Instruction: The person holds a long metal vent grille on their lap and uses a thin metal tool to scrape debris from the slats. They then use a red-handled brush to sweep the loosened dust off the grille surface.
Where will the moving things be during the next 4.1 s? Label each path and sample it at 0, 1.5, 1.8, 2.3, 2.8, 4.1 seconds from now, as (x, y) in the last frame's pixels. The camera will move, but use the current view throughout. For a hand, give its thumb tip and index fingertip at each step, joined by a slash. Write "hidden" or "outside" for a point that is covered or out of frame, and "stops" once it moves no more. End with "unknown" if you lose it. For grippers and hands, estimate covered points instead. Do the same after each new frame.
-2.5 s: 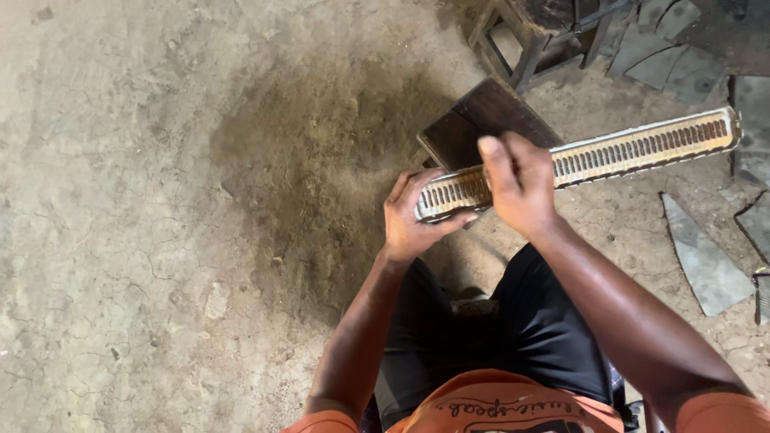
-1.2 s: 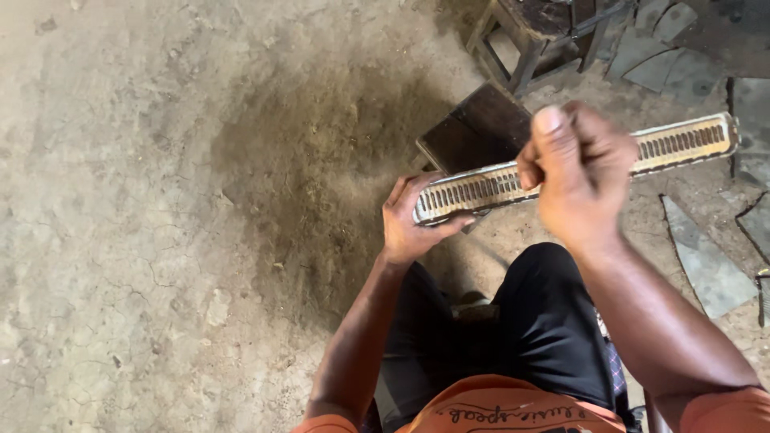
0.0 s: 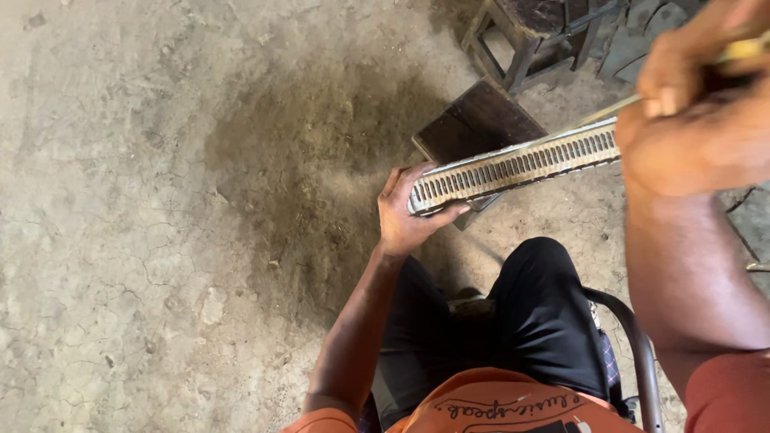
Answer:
thin metal tool with red and yellow handle: (728, 58) (690, 65) (684, 67) (666, 82) (509, 151) (503, 163)
right hand: outside/(720, 48) (762, 41)/(683, 60) (756, 45)/(680, 60) (732, 73)/(710, 28) (490, 149)/(504, 133) (483, 174)/(495, 147)

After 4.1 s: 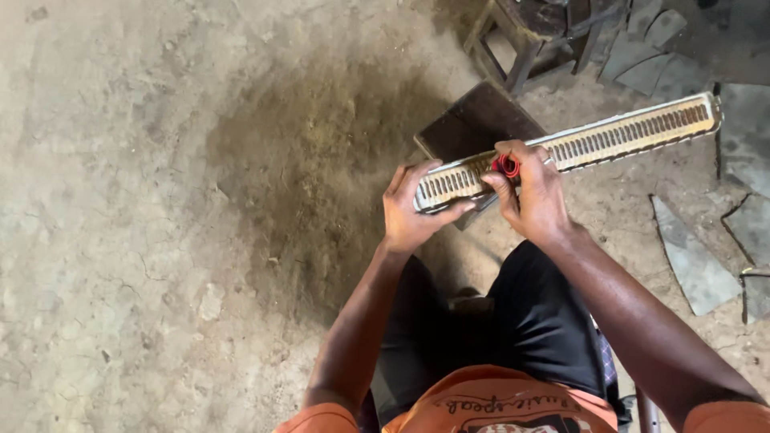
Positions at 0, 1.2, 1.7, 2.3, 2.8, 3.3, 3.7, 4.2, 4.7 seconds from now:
thin metal tool with red and yellow handle: (507, 166) (503, 164) (542, 147) (506, 171) (548, 154) (510, 171) (517, 166) (539, 160) (508, 169)
right hand: (486, 177)/(499, 149) (486, 172)/(498, 141) (519, 154)/(530, 126) (488, 180)/(501, 151) (524, 146)/(548, 119) (494, 178)/(506, 147) (498, 169)/(516, 137) (520, 166)/(540, 130) (491, 181)/(504, 151)

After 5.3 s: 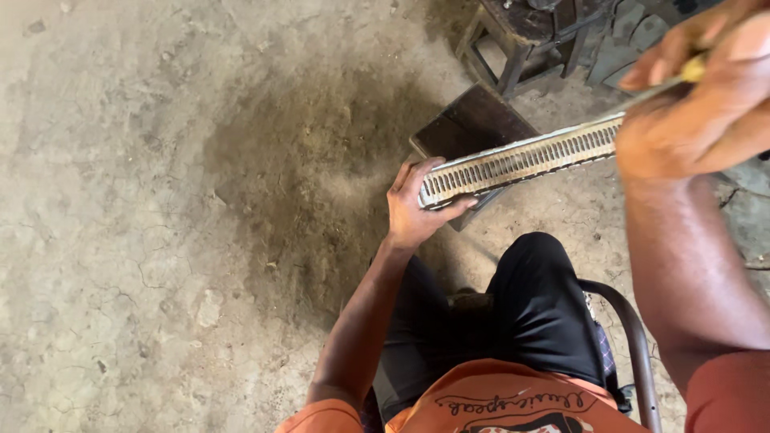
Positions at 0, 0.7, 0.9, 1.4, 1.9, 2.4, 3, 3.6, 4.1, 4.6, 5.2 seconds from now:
thin metal tool with red and yellow handle: (686, 75) (684, 74) (679, 74) (678, 77) (688, 78) (683, 79) (597, 124) (502, 169) (580, 130) (525, 145) (500, 165)
right hand: (736, 57)/(723, 20) (746, 49)/(693, 41) (740, 55)/(683, 52) (737, 70)/(689, 47) (746, 58)/(695, 41) (740, 62)/(690, 44) (576, 122)/(612, 87) (487, 176)/(498, 155) (545, 133)/(578, 77) (506, 155)/(529, 116) (487, 174)/(497, 142)

